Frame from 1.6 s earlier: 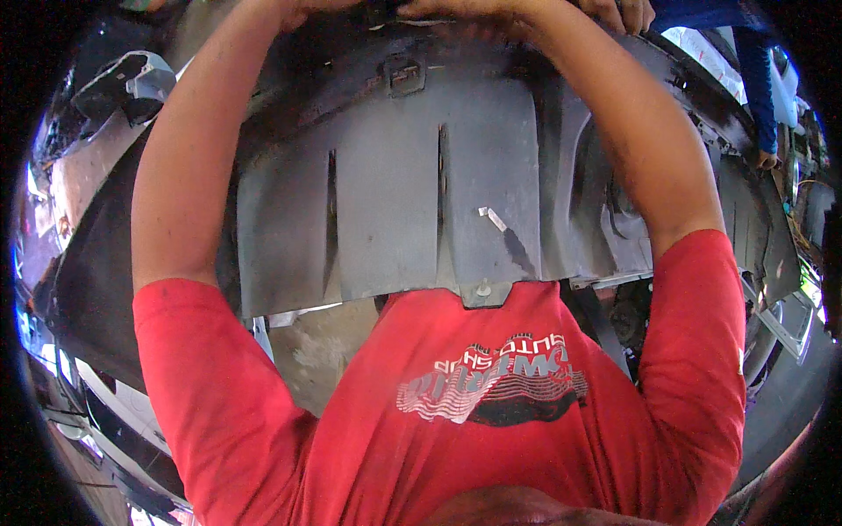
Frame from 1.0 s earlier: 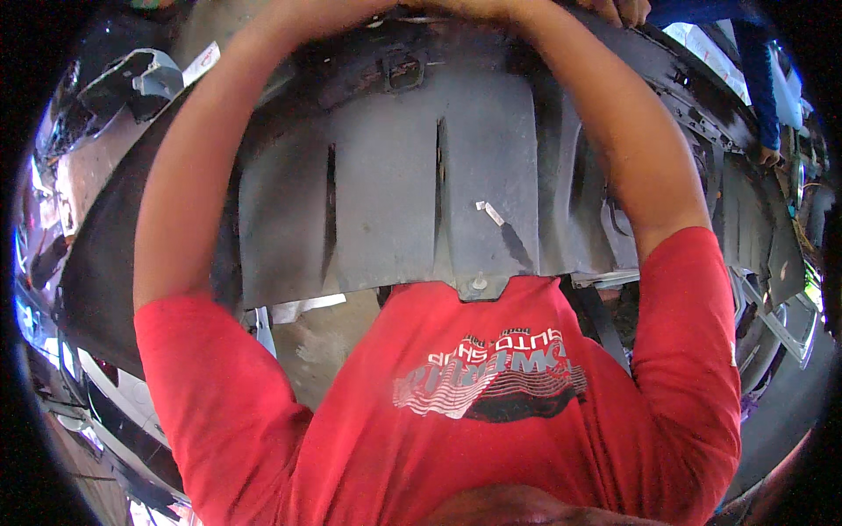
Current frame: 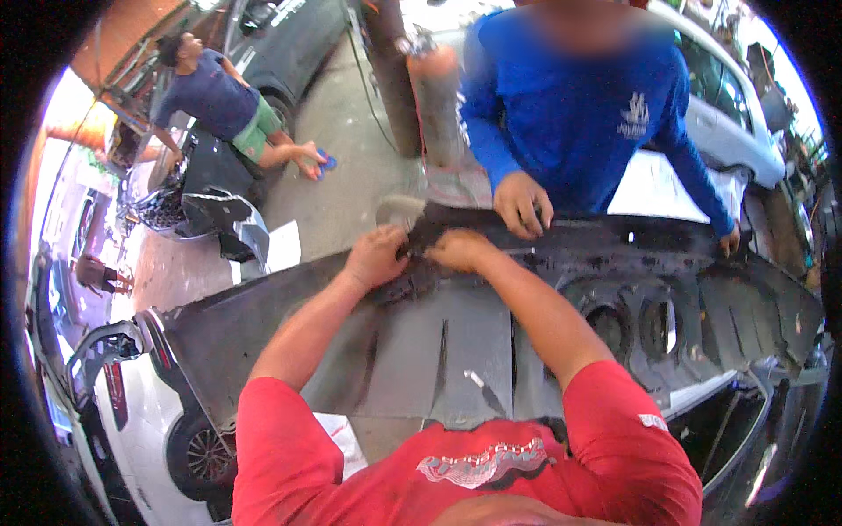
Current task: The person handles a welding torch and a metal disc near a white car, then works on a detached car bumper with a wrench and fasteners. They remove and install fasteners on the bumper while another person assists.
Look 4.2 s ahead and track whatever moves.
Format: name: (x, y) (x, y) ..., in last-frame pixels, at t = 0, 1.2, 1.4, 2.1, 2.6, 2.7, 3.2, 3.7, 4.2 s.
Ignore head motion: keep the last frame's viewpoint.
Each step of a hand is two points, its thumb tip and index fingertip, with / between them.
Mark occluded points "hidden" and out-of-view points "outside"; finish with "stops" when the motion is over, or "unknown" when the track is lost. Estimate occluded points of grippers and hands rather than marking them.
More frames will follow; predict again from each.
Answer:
metal forked pry tool: (426, 255) (470, 262) (478, 266) (580, 317) (606, 334) (599, 333) (653, 313) (670, 318) (679, 321)
small gray sensor bracket: (405, 247) (437, 303) (454, 315) (422, 317) (422, 293) (428, 293) (452, 277) (451, 276) (403, 237)
left hand: (403, 258)/(402, 238) (433, 323)/(449, 290) (442, 318)/(457, 303) (417, 323)/(419, 303) (430, 311)/(414, 269) (430, 311)/(415, 266) (454, 291)/(457, 263) (455, 288)/(455, 267) (400, 247)/(407, 226)
right hand: (426, 254)/(442, 255) (445, 289)/(447, 289) (463, 301)/(467, 302) (577, 305)/(565, 302) (608, 305)/(591, 309) (601, 308)/(584, 312) (657, 290)/(634, 288) (671, 299)/(652, 299) (682, 296)/(665, 296)

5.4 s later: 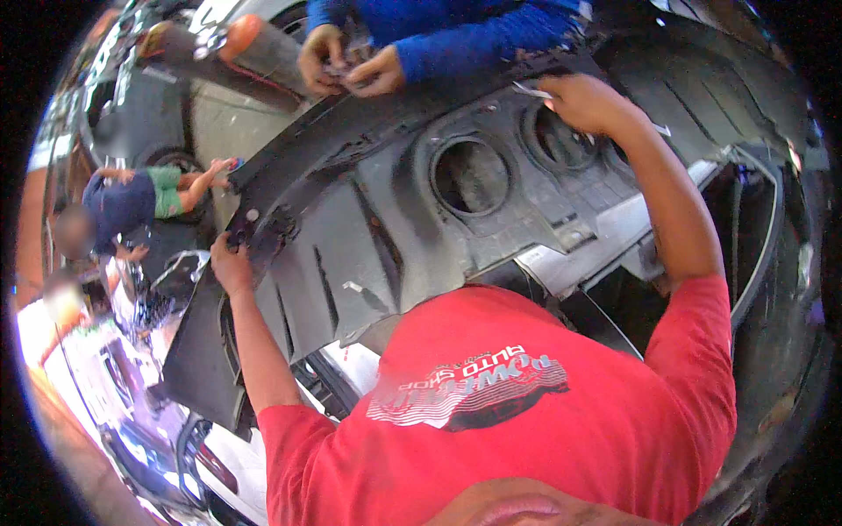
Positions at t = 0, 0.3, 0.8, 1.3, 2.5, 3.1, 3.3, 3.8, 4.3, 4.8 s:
metal forked pry tool: (542, 95) (514, 49) (540, 65) hidden (469, 55) (471, 58) (467, 59) (466, 57) (470, 58) (513, 50)
small gray sensor bracket: (234, 241) (229, 207) hidden hidden hidden hidden hidden hidden hidden hidden
left hand: (240, 246)/(229, 234) (243, 228)/(225, 217) (407, 91)/(399, 63) (425, 57)/(417, 53) (444, 60)/(427, 36) (448, 61)/(431, 35) (445, 64)/(429, 34) (450, 65)/(432, 35) (454, 68)/(437, 32) (458, 67)/(441, 32)
right hand: (547, 101)/(543, 92) (519, 55)/(520, 57) (553, 69)/(554, 71) (505, 53)/(510, 54) (481, 50)/(484, 45) (478, 51)/(483, 47) (473, 52)/(482, 48) (468, 53)/(472, 46) (476, 58)/(478, 48) (519, 54)/(525, 30)

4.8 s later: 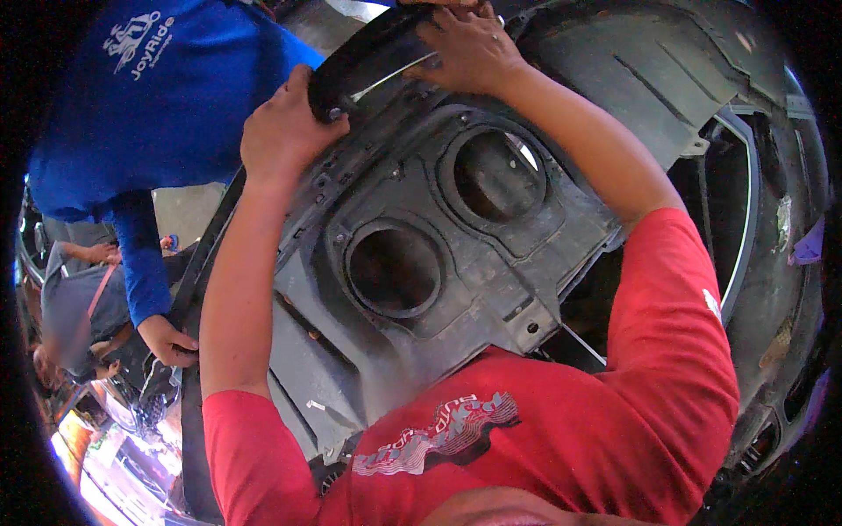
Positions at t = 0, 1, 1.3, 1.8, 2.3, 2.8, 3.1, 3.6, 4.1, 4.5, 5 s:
metal forked pry tool: (410, 66) (405, 77) (427, 77) (391, 113) (388, 126) (382, 127) (377, 132) (371, 137) (371, 140) (369, 135) (367, 129)
small gray sensor bracket: hidden hidden hidden (337, 111) (334, 106) (328, 116) (325, 114) (324, 122) (325, 117) stops
left hand: (342, 117)/(306, 75) (323, 113)/(343, 84) (336, 115)/(343, 82) (332, 125)/(336, 77) (324, 117)/(333, 79) (319, 113)/(333, 80) (300, 122)/(328, 74) (317, 114)/(329, 82) (311, 119)/(331, 84) (318, 106)/(329, 92) (314, 121)/(321, 91)
right hand: (420, 70)/(422, 33) (432, 93)/(427, 64) (447, 79)/(446, 64) (418, 113)/(423, 106) (416, 140)/(411, 124) (410, 139)/(408, 123) (408, 149)/(403, 133) (399, 155)/(395, 141) (399, 158)/(394, 143) (375, 159)/(377, 155) (401, 156)/(400, 149)

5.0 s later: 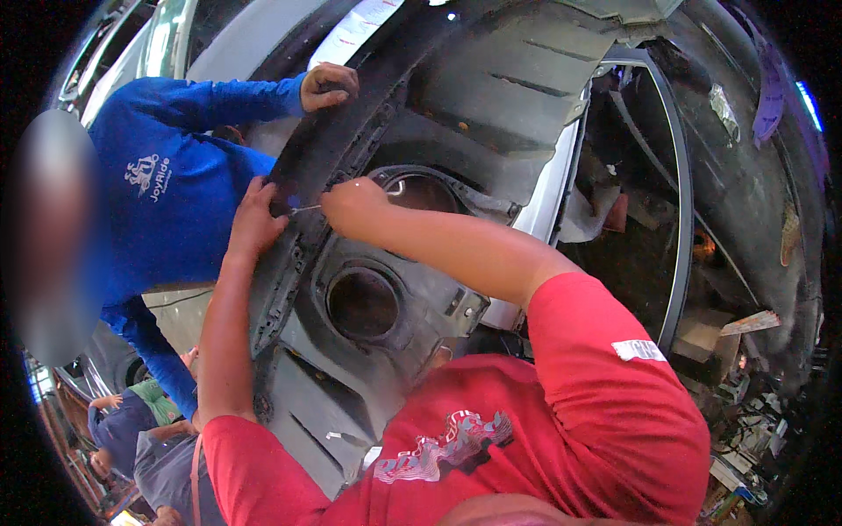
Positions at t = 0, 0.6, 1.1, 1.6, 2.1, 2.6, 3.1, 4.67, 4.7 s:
metal forked pry tool: (313, 208) (484, 72) (509, 63) (472, 138) (352, 516) (371, 521) (376, 510) (430, 415) (430, 417)
small gray sensor bracket: (280, 206) (288, 345) (289, 380) (274, 434) (307, 498) (320, 498) (324, 481) (344, 448) (344, 448)
left hand: (278, 213)/(276, 191) (290, 356)/(284, 336) (298, 388)/(287, 375) (292, 434)/(272, 431) (322, 493)/(282, 478) (337, 505)/(295, 475) (342, 490)/(306, 446) (346, 459)/(317, 426) (347, 460)/(318, 425)
right hand: (342, 219)/(342, 215) (506, 77)/(500, 75) (531, 67)/(529, 58) (515, 163)/(511, 142) (345, 501)/(324, 503) (351, 498)/(334, 505) (357, 487)/(340, 492) (428, 412)/(401, 407) (426, 413)/(399, 407)

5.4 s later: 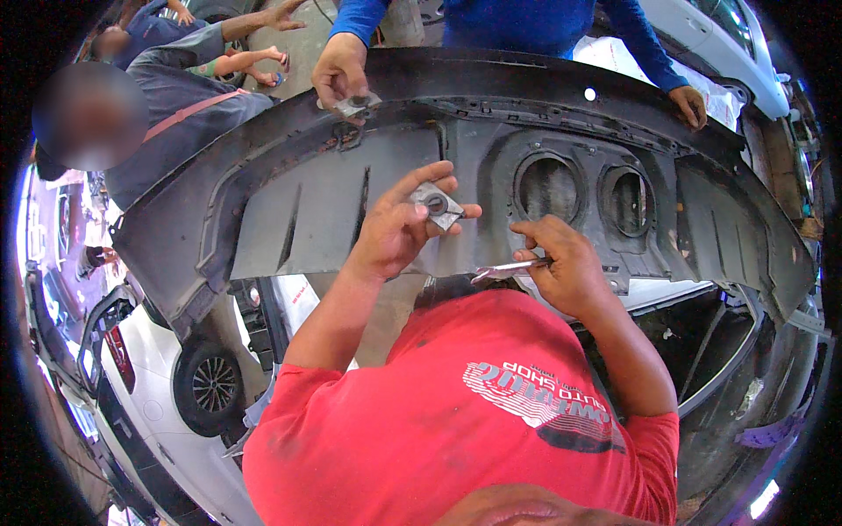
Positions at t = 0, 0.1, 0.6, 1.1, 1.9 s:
metal forked pry tool: (524, 266) (523, 261) (494, 155) (434, 111) (475, 140)
small gray sensor bracket: (358, 103) (358, 103) (366, 100) (381, 135) (412, 159)
small gray sensor bracket: (435, 205) (431, 202) (365, 137) (383, 170) (415, 202)
left hand: (425, 211)/(445, 168) (418, 200)/(437, 169) (351, 104)/(366, 111) (384, 141)/(397, 137) (415, 177)/(418, 164)
right hand: (526, 257)/(517, 229) (523, 254)/(515, 226) (478, 171)/(476, 154) (409, 140)/(409, 139) (438, 167)/(439, 177)

